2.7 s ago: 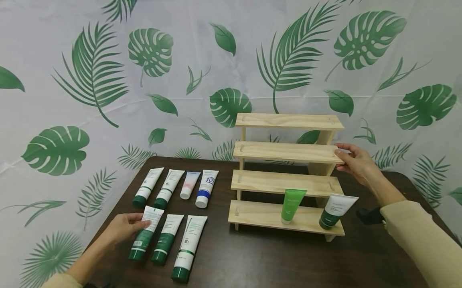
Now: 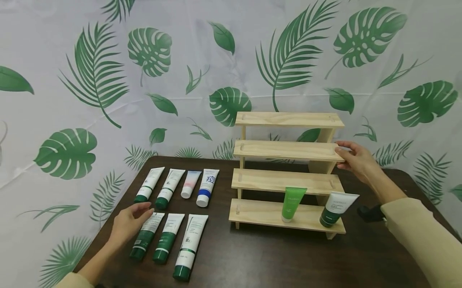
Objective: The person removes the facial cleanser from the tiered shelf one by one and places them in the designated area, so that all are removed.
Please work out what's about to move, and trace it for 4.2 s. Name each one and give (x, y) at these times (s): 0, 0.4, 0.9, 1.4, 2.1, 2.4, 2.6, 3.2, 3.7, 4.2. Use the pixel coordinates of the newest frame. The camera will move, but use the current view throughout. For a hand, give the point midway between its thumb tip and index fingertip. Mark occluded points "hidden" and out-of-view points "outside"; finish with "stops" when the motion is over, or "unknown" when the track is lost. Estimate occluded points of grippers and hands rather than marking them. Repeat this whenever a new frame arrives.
lime green tube with white cap: (292, 203) (292, 203) (292, 203) (292, 203) (292, 203) (293, 204) (292, 204) (292, 203) (287, 204) (268, 205)
left hand: (155, 207) (189, 199) (247, 201) (271, 200) (289, 199) (293, 200) (294, 200) (296, 201) (291, 200) (273, 200)

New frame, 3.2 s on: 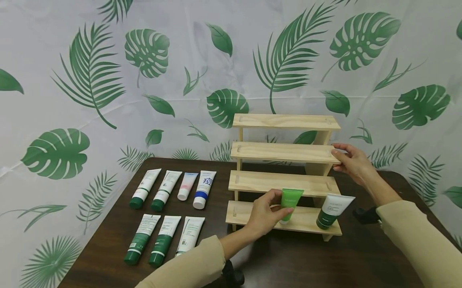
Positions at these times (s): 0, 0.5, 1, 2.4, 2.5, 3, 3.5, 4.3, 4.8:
lime green tube with white cap: (289, 205) (284, 206) (265, 207) (188, 212) (182, 214) (154, 219) (129, 228) (119, 234) (121, 235)
left hand: (293, 203) (288, 202) (270, 201) (192, 201) (187, 202) (161, 207) (135, 215) (127, 222) (128, 223)

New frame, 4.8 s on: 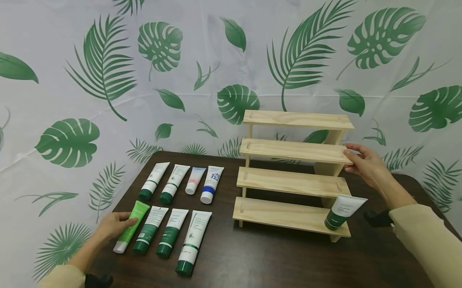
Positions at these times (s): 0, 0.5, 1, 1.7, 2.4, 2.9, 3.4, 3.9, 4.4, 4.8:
left hand: (138, 215) (136, 214) (133, 215) (133, 209) (170, 190) (200, 189) (231, 192) (265, 201) (292, 206) (311, 208)

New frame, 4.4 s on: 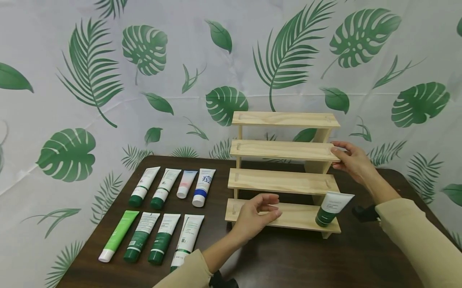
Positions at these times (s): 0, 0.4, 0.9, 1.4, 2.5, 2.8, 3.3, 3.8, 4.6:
short white and dark green tube: (332, 209) (332, 209) (332, 209) (333, 208) (333, 208) (330, 207) (316, 206) (297, 205) (249, 203)
left hand: (282, 204) (301, 205) (319, 202) (329, 202) (332, 204) (330, 203) (316, 199) (297, 196) (250, 193)

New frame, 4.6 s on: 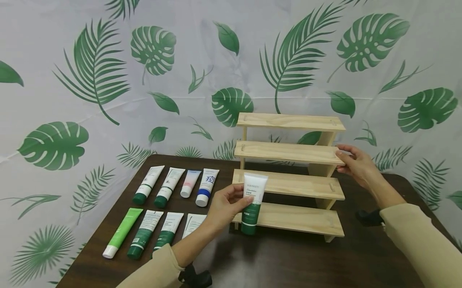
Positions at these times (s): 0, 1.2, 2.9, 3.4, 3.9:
short white and dark green tube: (253, 203) (188, 208) hidden hidden (108, 224)
left hand: (254, 193) (189, 196) unknown

